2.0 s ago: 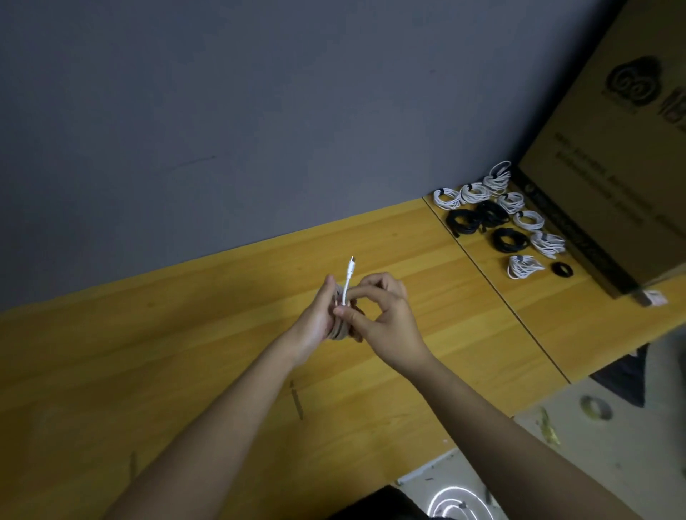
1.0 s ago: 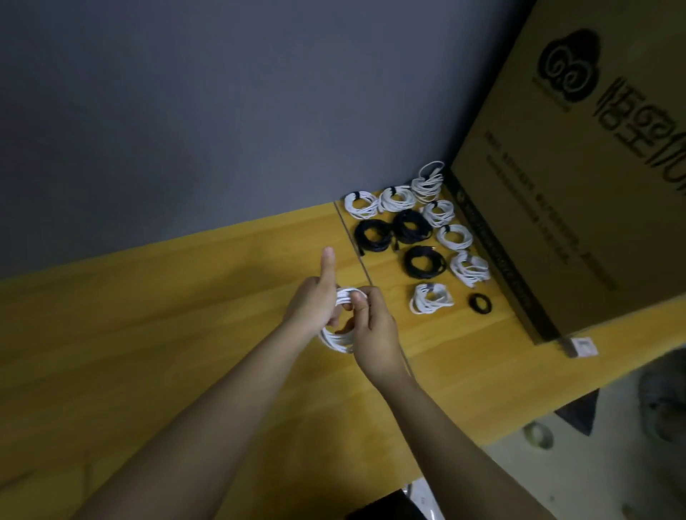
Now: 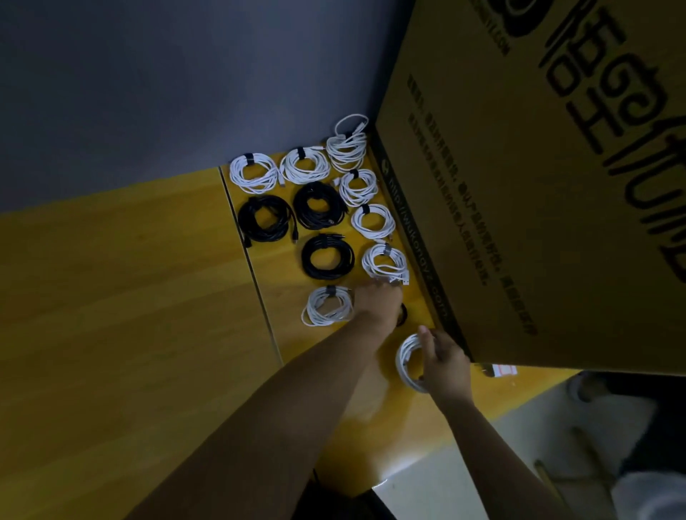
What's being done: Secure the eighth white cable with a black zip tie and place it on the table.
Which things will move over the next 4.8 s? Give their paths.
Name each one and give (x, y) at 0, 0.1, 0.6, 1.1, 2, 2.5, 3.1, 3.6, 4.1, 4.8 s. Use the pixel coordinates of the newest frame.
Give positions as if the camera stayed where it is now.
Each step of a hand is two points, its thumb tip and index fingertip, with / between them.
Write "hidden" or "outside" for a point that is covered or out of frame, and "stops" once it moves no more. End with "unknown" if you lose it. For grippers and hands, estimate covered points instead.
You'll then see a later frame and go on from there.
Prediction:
white coiled cable: (418, 362) (414, 359) (354, 358) (257, 391) (37, 473) (1, 492) outside outside outside outside
black cable tie strap: (401, 314) (400, 314) (331, 299) (177, 319) outside outside outside outside outside outside
left hand: (390, 298)/(387, 292) (382, 296)/(387, 292) (316, 272)/(312, 284) (95, 290)/(95, 290) outside outside (1, 425)/(2, 435) outside outside outside
right hand: (423, 331)/(418, 348) (420, 325)/(417, 346) (343, 323)/(335, 307) (227, 358)/(237, 324) outside outside outside outside outside outside

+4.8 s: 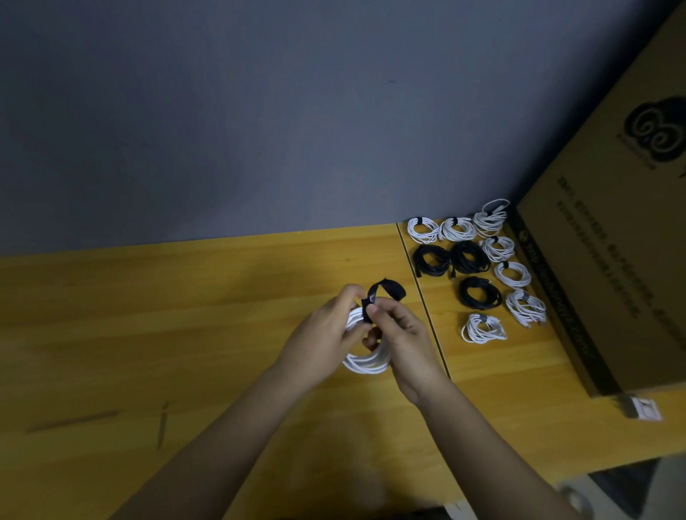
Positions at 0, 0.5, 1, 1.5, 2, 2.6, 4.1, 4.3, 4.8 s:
white coiled cable: (366, 342) (372, 347) (364, 349) (361, 331) (383, 321) (379, 319) (373, 351) (367, 351) (383, 351)
black cable tie strap: (379, 293) (384, 298) (378, 305) (374, 321) (381, 319) (382, 312) (371, 329) (365, 332) (380, 330)
left hand: (373, 322)/(368, 291) (378, 324)/(382, 311) (370, 316)/(367, 323) (363, 302)/(369, 293) (385, 303)/(385, 285) (387, 305)/(379, 281) (368, 320)/(377, 314) (368, 323)/(369, 315) (389, 339)/(390, 328)
right hand: (368, 307)/(363, 305) (383, 293)/(378, 301) (376, 294)/(367, 297) (385, 316)/(364, 309) (387, 291)/(384, 287) (384, 299)/(371, 284) (371, 325)/(372, 330) (367, 326)/(362, 327) (384, 324)/(380, 324)

